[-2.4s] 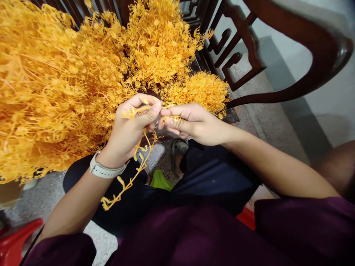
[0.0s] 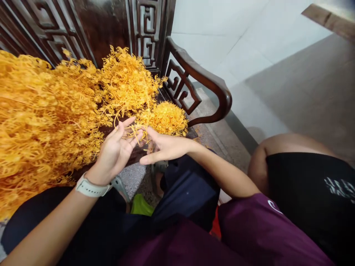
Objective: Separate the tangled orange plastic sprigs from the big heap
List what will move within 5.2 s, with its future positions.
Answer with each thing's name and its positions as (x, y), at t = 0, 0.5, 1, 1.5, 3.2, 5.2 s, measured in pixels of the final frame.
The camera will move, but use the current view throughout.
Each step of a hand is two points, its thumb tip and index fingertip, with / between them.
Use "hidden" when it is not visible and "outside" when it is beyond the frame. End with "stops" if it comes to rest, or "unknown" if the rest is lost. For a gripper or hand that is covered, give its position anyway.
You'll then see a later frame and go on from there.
stripped orange plastic stem: (133, 134) (324, 48) (239, 131) hidden hidden hidden
branched orange plastic sprig: hidden hidden hidden hidden (122, 96) (126, 128)
left hand: (122, 121)/(134, 119) (129, 132)/(130, 129) (112, 120)/(112, 116) (122, 126)/(117, 113) (119, 119)/(118, 111) (118, 112)/(123, 115)
right hand: (140, 161)/(132, 134) (336, 47)/(332, 52) (224, 138)/(231, 138) (147, 131)/(145, 127) (121, 93)/(120, 91) (132, 111)/(131, 110)

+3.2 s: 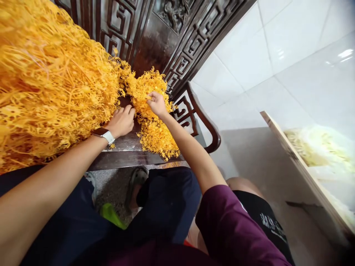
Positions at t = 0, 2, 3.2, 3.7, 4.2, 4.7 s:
branched orange plastic sprig: (145, 102) (162, 133) (159, 135) (156, 129) (159, 135) (156, 145)
left hand: (137, 119)/(137, 113) (162, 118)/(160, 122) (148, 115)/(152, 119) (137, 112)/(150, 114) (151, 119)/(161, 122) (136, 102)/(158, 120)
right hand: (146, 100)/(146, 98) (176, 124)/(168, 121) (180, 126)/(165, 131) (171, 137)/(168, 125) (177, 120)/(168, 130) (180, 129)/(176, 129)

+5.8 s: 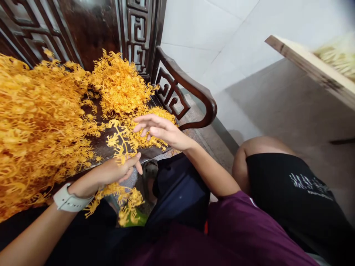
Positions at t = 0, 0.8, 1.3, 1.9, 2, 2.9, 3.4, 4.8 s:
branched orange plastic sprig: (119, 174) (130, 167) (128, 172) (126, 180) (127, 182) (137, 176) (132, 167) (130, 187)
left hand: (144, 153)/(141, 175) (138, 145)/(133, 134) unknown
right hand: (146, 128)/(133, 123) (170, 95)/(175, 101) (163, 115)/(166, 111) (153, 127)/(148, 131) (150, 139)/(149, 138) (152, 111)/(162, 106) (165, 97)/(174, 101) (160, 121)/(161, 123)

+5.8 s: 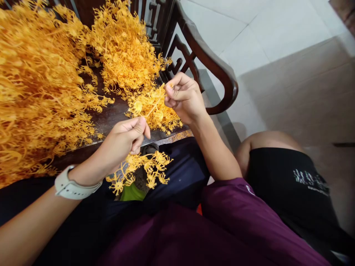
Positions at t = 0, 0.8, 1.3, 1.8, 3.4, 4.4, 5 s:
branched orange plastic sprig: (138, 159) (136, 164) (136, 162) (141, 152) (131, 152) (134, 147) (119, 142)
left hand: (149, 117)/(148, 136) (146, 125)/(143, 146) (151, 128)/(141, 149) (149, 121)/(134, 145) (139, 117)/(145, 119) (146, 123)/(137, 138) (126, 106)/(128, 131)
right hand: (160, 81)/(170, 90) (172, 112)/(174, 109) (165, 122)/(160, 118) (157, 91)/(164, 102) (145, 111)/(147, 117) (148, 120)/(150, 118) (173, 103)/(176, 101)

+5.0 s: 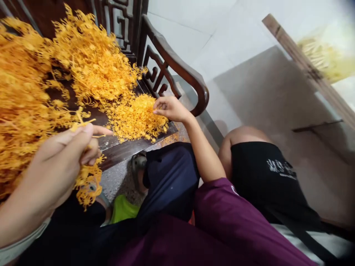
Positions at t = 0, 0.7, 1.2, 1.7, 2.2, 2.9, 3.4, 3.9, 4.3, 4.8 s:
branched orange plastic sprig: (88, 166) (95, 181) (104, 168) (107, 157) (106, 160) (108, 159) (111, 139) (100, 150) (99, 146) (89, 139)
left hand: (93, 124)/(99, 151) (124, 138)/(124, 158) (122, 140)/(125, 137) (116, 135)/(117, 145) (113, 141)/(116, 148) (121, 140)/(123, 147) (115, 137)/(113, 154) (112, 136)/(118, 138) (106, 129)/(106, 124) (106, 131)/(94, 136)
right hand: (152, 112)/(154, 109) (126, 128)/(120, 120) (122, 100)/(132, 109) (148, 82)/(156, 97) (194, 67)/(176, 81) (118, 144)/(115, 132) (103, 122)/(119, 130) (151, 100)/(155, 98) (154, 91)/(157, 97) (104, 130)/(117, 129)

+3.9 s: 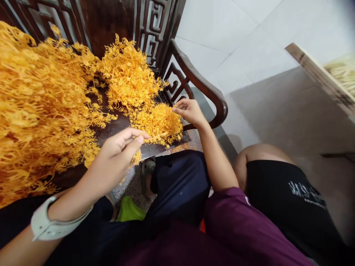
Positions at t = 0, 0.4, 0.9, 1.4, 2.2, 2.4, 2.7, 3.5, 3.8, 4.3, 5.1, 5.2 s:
branched orange plastic sprig: (136, 148) (133, 145) (132, 138) (126, 129) (125, 135) (125, 136) (125, 143) (131, 144) (133, 135) (123, 141) (123, 132) (125, 132)
left hand: (148, 138)/(149, 140) (140, 131)/(140, 127) (146, 133)/(136, 136) (136, 130)/(131, 133) (131, 126)/(131, 124) (130, 122)/(127, 124) (124, 116)/(116, 124) (147, 144)/(138, 138) (144, 139)/(129, 150) (139, 122)/(133, 133) (142, 126)/(134, 138) (143, 129)/(136, 140)
right hand: (172, 109)/(176, 109) (179, 103)/(179, 108) (146, 132)/(151, 133) (135, 124)/(146, 132) (166, 120)/(162, 118) (154, 128)/(157, 128) (137, 154)/(139, 150) (146, 136)/(147, 139) (154, 131)/(151, 116) (153, 135)/(148, 132) (160, 123)/(160, 122) (157, 122)/(160, 120)

